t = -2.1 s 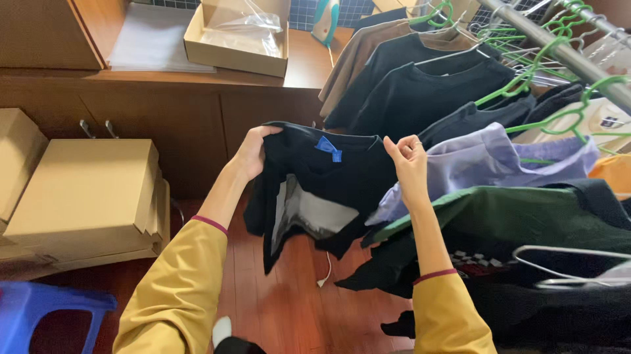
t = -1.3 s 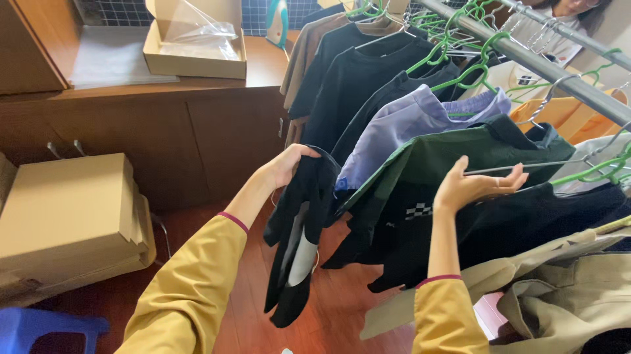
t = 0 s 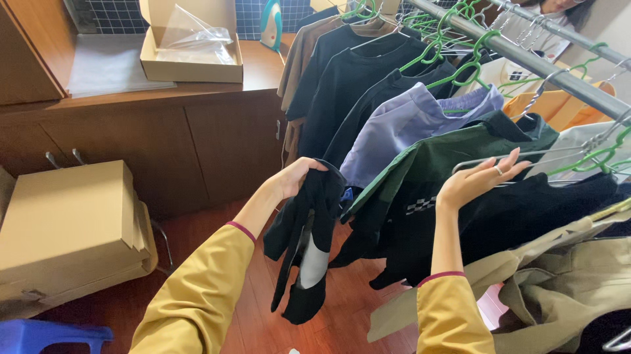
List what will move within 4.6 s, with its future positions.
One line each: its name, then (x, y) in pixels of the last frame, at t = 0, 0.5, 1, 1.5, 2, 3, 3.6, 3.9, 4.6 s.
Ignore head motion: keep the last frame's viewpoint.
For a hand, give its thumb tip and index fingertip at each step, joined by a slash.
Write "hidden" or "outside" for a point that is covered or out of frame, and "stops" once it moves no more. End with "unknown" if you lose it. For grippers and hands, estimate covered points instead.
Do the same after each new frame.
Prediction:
black T-shirt with photo print: (309, 236) (314, 242) (292, 240) (250, 260) (199, 301) (183, 280) (156, 318) (158, 307) (215, 283)
silver wire hanger: (542, 159) (574, 136) (366, 171) (246, 172) (233, 185) (222, 202) (232, 172) (245, 177) (213, 204)
left hand: (332, 170)/(331, 176) (331, 171)/(337, 177) (309, 161)/(310, 160) (265, 183)/(268, 182) (209, 217)/(219, 200) (156, 169)/(157, 148) (164, 224)/(175, 221) (180, 213)/(186, 204) (133, 181)/(138, 174)
right hand: (497, 163)/(520, 150) (501, 165)/(531, 159) (324, 161)/(340, 148) (266, 207)/(244, 180) (259, 167)/(242, 169) (250, 179)/(251, 198) (264, 145)/(254, 168) (269, 156)/(257, 178) (246, 188)/(244, 205)

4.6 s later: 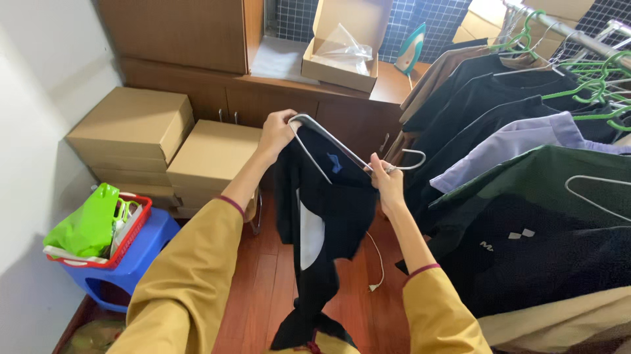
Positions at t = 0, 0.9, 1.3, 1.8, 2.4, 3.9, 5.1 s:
black T-shirt with photo print: (323, 221) (325, 223) (326, 236) (319, 229) (308, 231) (582, 343) (588, 297)
silver wire hanger: (347, 157) (345, 171) (348, 176) (347, 157) (354, 149) outside hidden
left hand: (300, 123)/(304, 120) (313, 182)/(312, 168) (315, 184)/(300, 176) (307, 160)/(293, 157) (347, 143)/(337, 159) outside (608, 229)/(596, 206)
right hand: (374, 155)/(366, 170) (354, 145)/(356, 160) (350, 161)/(351, 177) (357, 150)/(360, 162) (350, 142)/(359, 139) outside outside

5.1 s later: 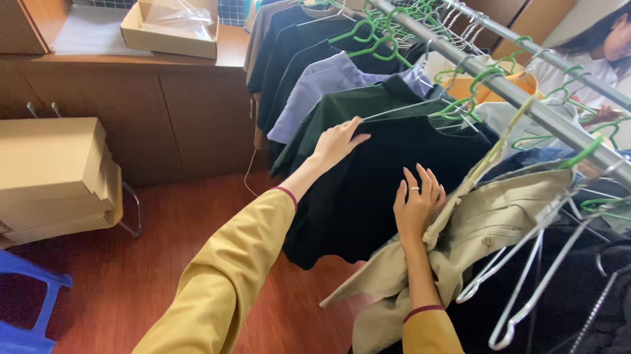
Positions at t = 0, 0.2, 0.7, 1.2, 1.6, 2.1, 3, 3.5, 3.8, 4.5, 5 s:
clear plastic zip bag: (177, 18) (177, 18) (177, 18) (177, 18) (177, 18) (177, 18) (171, 26) (172, 24) (164, 15) (166, 20) (167, 24)
left hand: (368, 138)/(360, 122) (352, 164)/(347, 158) (224, 99)/(229, 107) (160, 46)/(169, 51) (152, 32)/(159, 36) (150, 25)/(147, 22) (174, 15)/(175, 15) (172, 29)/(174, 30) (157, 15)/(161, 18) (173, 13)/(171, 6) (189, 30)/(187, 28)
right hand: (405, 182)/(405, 170) (382, 172)/(382, 161) (247, 108)/(241, 102) (205, 53)/(203, 49) (206, 42)/(205, 40) (202, 32)/(220, 30) (202, 46)/(205, 46) (172, 35)/(166, 22) (178, 24)/(179, 20) (192, 20)/(198, 20) (196, 23)/(200, 23)

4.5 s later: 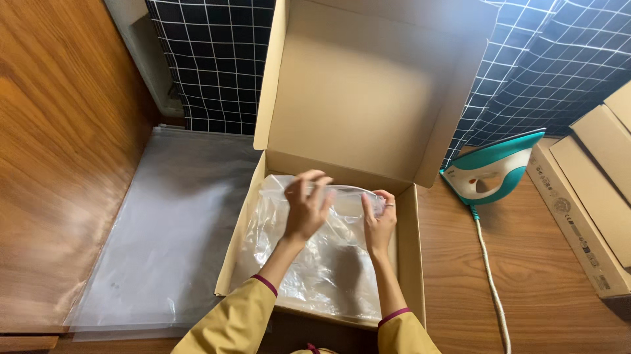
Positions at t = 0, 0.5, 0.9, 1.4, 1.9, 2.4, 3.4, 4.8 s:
clear plastic zip bag: (317, 246) (318, 250) (322, 249) (322, 248) (314, 233) (313, 241) (333, 238) (369, 254)
left hand: (332, 191)/(331, 179) (351, 215)/(347, 204) (336, 212)/(332, 188) (318, 198)/(324, 200) (375, 211)/(370, 187) (371, 202)/(363, 203) (275, 164)/(275, 164) (317, 184)/(313, 179)
right hand: (364, 196)/(375, 192) (370, 199)/(376, 193) (384, 199)/(391, 199) (382, 208)/(386, 205) (371, 200)/(370, 189) (364, 202)/(362, 203) (440, 190)/(435, 193) (414, 198)/(419, 197)

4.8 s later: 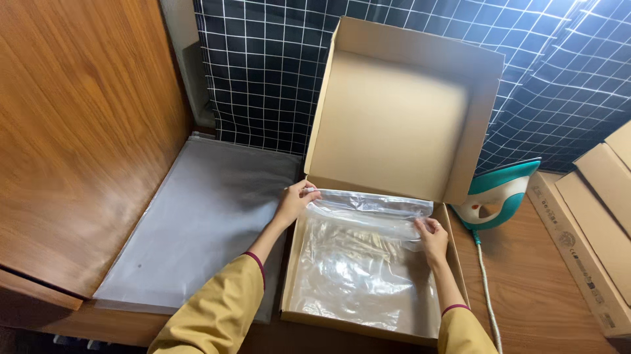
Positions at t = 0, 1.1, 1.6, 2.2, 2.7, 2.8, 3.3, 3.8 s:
clear plastic zip bag: (365, 261) (364, 228) (347, 256) (249, 248) (227, 231) (229, 230) (238, 232) (232, 225)
left hand: (324, 194)/(321, 189) (413, 200)/(385, 178) (305, 178)/(317, 175) (200, 185)/(186, 181) (214, 175)/(210, 162) (224, 190)/(221, 177) (226, 189)/(218, 186) (229, 185)/(218, 168)
right hand: (415, 218)/(420, 217) (387, 200)/(391, 175) (405, 202)/(407, 192) (308, 201)/(307, 168) (257, 225)/(270, 216) (263, 227)/(285, 218) (267, 205)/(280, 202) (255, 192)/(272, 173)

